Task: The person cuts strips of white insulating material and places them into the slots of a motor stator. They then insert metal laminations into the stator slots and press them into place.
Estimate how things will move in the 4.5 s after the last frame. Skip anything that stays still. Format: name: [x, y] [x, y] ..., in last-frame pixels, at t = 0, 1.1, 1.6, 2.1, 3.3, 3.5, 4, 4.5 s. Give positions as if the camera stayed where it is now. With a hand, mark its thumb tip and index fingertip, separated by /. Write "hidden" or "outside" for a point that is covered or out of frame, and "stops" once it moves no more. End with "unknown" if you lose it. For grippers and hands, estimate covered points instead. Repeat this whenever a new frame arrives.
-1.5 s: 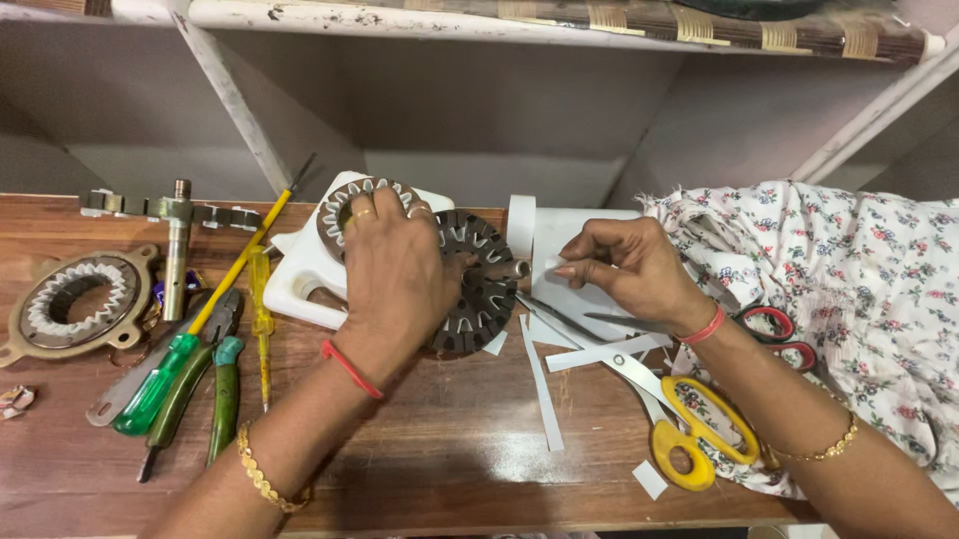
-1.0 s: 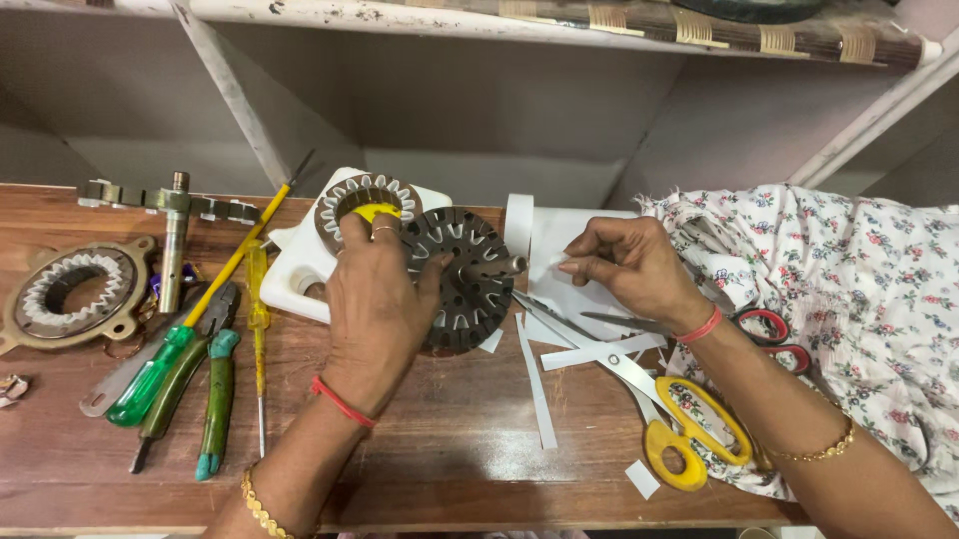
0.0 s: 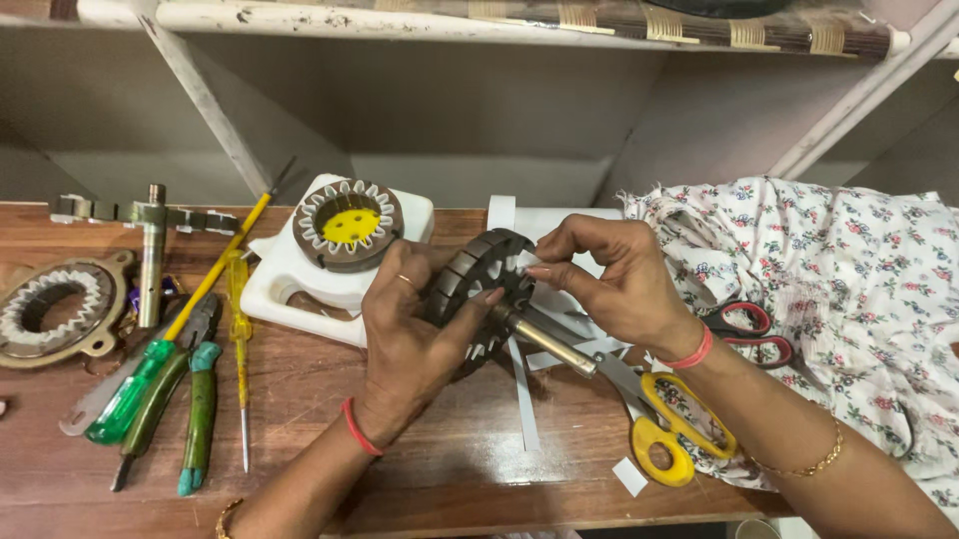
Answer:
small folded white insulation piece: [524, 262] [516, 273] [510, 273] [510, 271] [512, 269] [504, 269] [507, 268] [512, 276]
left hand: [491, 294]/[464, 269] [494, 319]/[466, 289] [488, 317]/[463, 289] [489, 318]/[463, 291] [492, 317]/[461, 298] [487, 315]/[454, 295] [490, 317]/[460, 301] [496, 320]/[463, 300]
right hand: [536, 272]/[544, 269] [523, 282]/[529, 278] [520, 286]/[526, 278] [521, 283]/[530, 280] [517, 277]/[522, 276] [511, 275]/[510, 274] [514, 278]/[520, 282] [527, 283]/[520, 275]

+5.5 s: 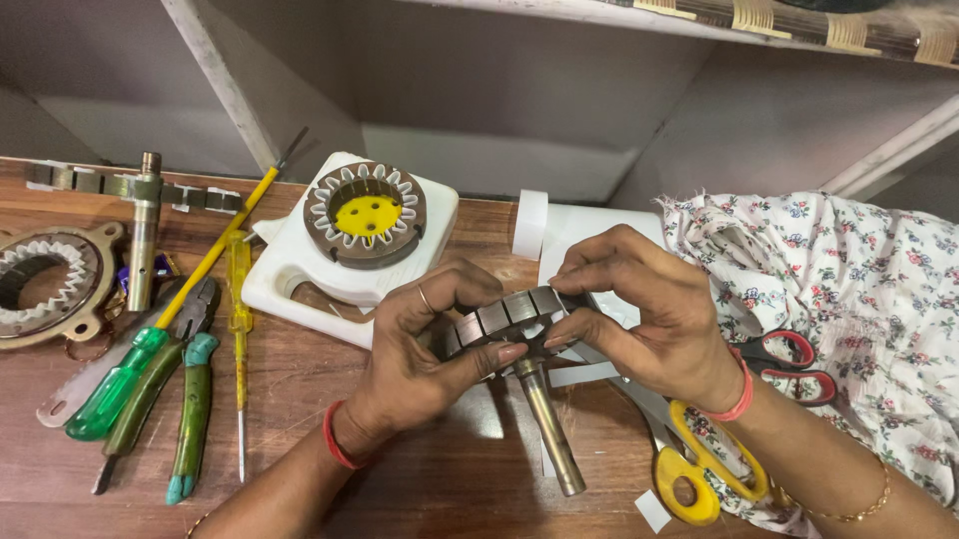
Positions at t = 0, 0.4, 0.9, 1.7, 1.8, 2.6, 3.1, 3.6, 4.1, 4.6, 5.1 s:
dark slotted stator with steel shaft: [509, 323] [519, 326] [521, 330] [520, 342] [523, 339] [513, 308] [507, 312] [497, 299] [511, 247] stops
small folded white insulation piece: [557, 311] [560, 321] [565, 333] hidden hidden hidden hidden hidden hidden hidden [538, 242]
red and black handled scissors: [754, 359] [754, 359] [754, 359] [754, 359] [754, 359] [754, 359] [754, 359] [754, 359] [679, 350] [715, 277] [804, 334]
left hand: [519, 354]/[503, 321] [516, 359]/[500, 327] [520, 359]/[504, 327] [526, 375]/[501, 343] [525, 372]/[504, 346] [512, 344]/[513, 263] [514, 322]/[518, 263] [506, 288]/[496, 252] [523, 236]/[511, 209] [530, 251]/[521, 208] [537, 259]/[529, 209]
right hand: [565, 322]/[562, 284] [572, 325]/[555, 282] [563, 360]/[541, 296] [565, 355]/[539, 306] [566, 348]/[548, 302] [551, 339]/[529, 265] [600, 261]/[594, 229] [642, 300]/[633, 290] [660, 364]/[664, 342] [664, 275]/[656, 240] [617, 300]/[580, 253]

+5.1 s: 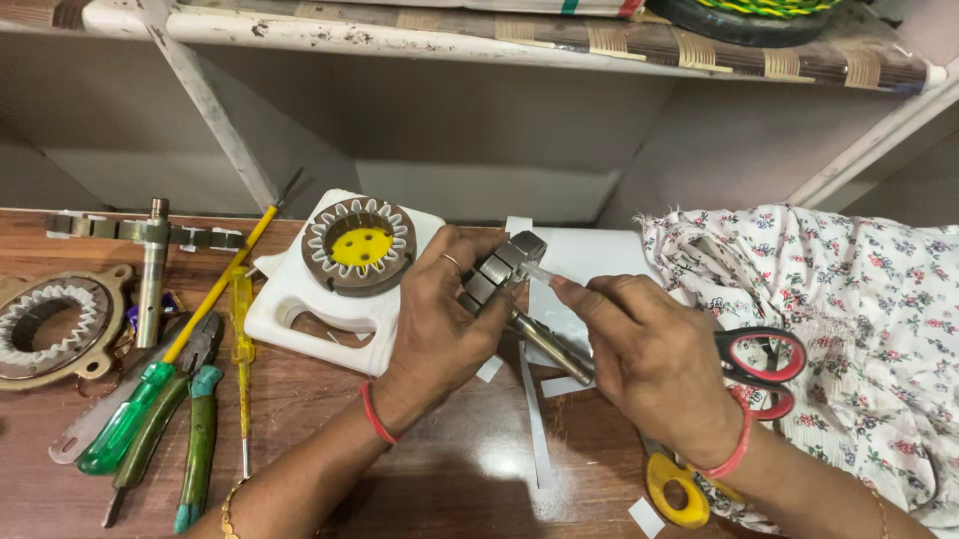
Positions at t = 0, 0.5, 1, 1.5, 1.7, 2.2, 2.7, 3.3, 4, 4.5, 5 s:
red and black handled scissors: [722, 353] [701, 353] [585, 301] [711, 357] [697, 363] [683, 367] [648, 386] [637, 398] [645, 422] [671, 376] [678, 413]
left hand: [520, 288]/[510, 241] [516, 289]/[509, 257] [514, 290]/[506, 259] [520, 289]/[512, 254] [520, 292]/[510, 259] [516, 299]/[507, 265] [518, 293]/[498, 271] [514, 298]/[504, 257] [516, 298]/[511, 231] [518, 302]/[517, 252] [514, 305]/[502, 277]
right hand: [597, 322]/[559, 280] [585, 336]/[546, 273] [566, 303]/[543, 283] [589, 328]/[557, 274] [577, 338]/[553, 271] [569, 330]/[562, 269] [560, 284]/[559, 302] [546, 295]/[557, 330] [576, 316]/[571, 349] [600, 278]/[619, 267] [523, 297]/[522, 254]

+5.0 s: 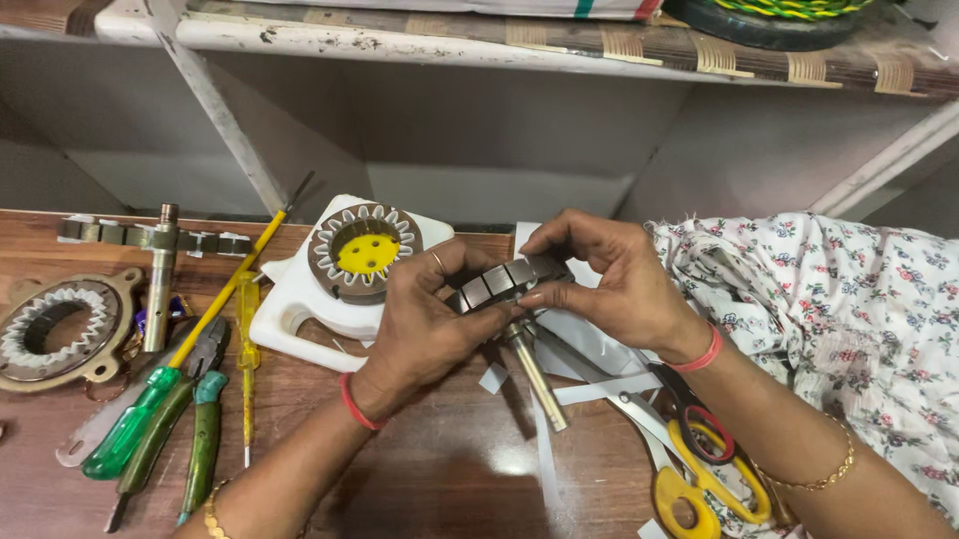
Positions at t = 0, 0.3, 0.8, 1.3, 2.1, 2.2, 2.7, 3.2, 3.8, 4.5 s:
left hand: [517, 309]/[506, 280] [507, 304]/[510, 251] [513, 297]/[517, 255] [523, 298]/[518, 262] [521, 309]/[519, 267] [532, 308]/[525, 267] [525, 294]/[520, 254] [517, 294]/[507, 251] [523, 298]/[524, 246] [526, 288]/[507, 260]
right hand: [527, 301]/[527, 258] [525, 303]/[524, 263] [528, 299]/[526, 261] [530, 311]/[533, 271] [532, 314]/[538, 280] [532, 318]/[539, 280] [521, 311]/[528, 267] [519, 308]/[528, 268] [529, 317]/[520, 266] [543, 281]/[531, 257]

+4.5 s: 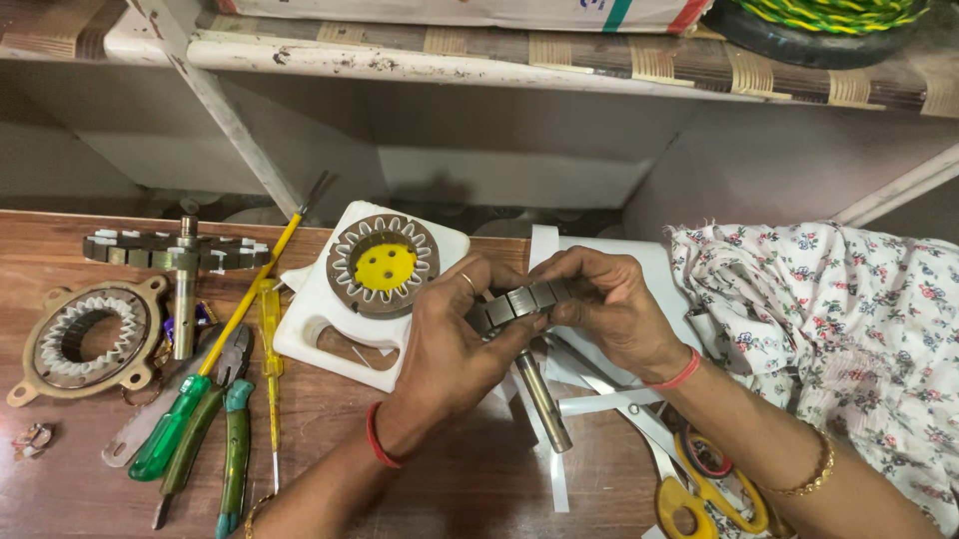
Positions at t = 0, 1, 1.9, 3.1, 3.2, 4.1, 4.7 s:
dark slotted stator with steel shaft: [524, 305] [521, 314] [501, 324] [532, 322] [536, 319] [575, 319] [498, 333]
left hand: [541, 323]/[522, 294] [531, 320]/[505, 240] [584, 377]/[606, 322] [536, 341]/[533, 270] [539, 339]/[537, 277] [546, 360]/[549, 285] [542, 360]/[570, 321]
right hand: [558, 313]/[546, 286] [551, 314]/[537, 277] [553, 314]/[537, 287] [551, 327]/[533, 291] [555, 333]/[538, 294] [536, 334]/[535, 294] [523, 343]/[520, 309]

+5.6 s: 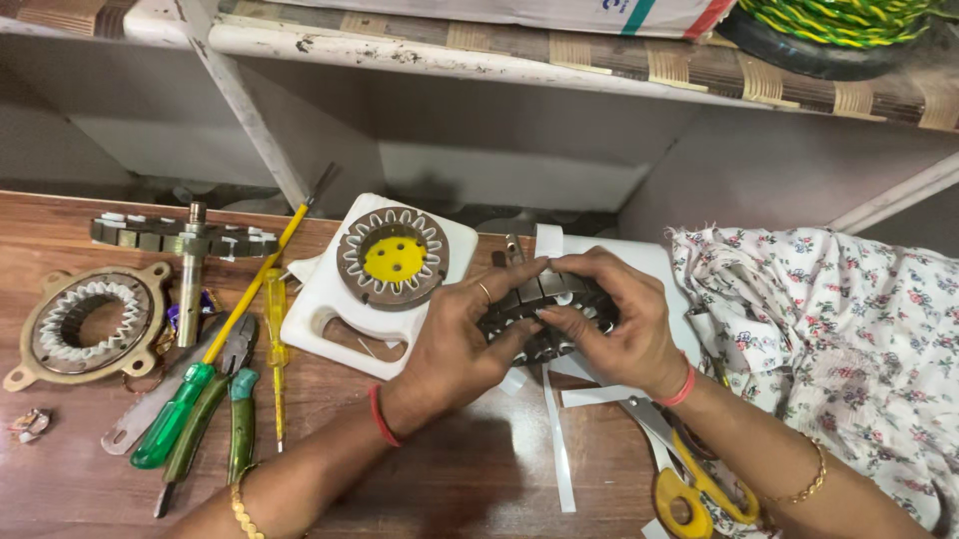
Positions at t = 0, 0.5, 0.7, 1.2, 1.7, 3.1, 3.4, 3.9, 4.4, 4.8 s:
left hand: [539, 329]/[546, 260] [541, 323]/[534, 274] [539, 326]/[536, 275] [538, 328]/[537, 273] [533, 324]/[529, 277] [567, 334]/[554, 293] [559, 324]/[545, 293] [562, 324]/[533, 306] [552, 318]/[544, 295] [551, 321]/[539, 295]
right hand: [543, 313]/[554, 267] [568, 300]/[582, 291] [567, 301]/[584, 295] [556, 304]/[570, 294] [550, 307]/[562, 297] [571, 329]/[573, 274] [578, 318]/[571, 276] [582, 316]/[568, 277] [564, 296]/[563, 276] [564, 295]/[564, 279]

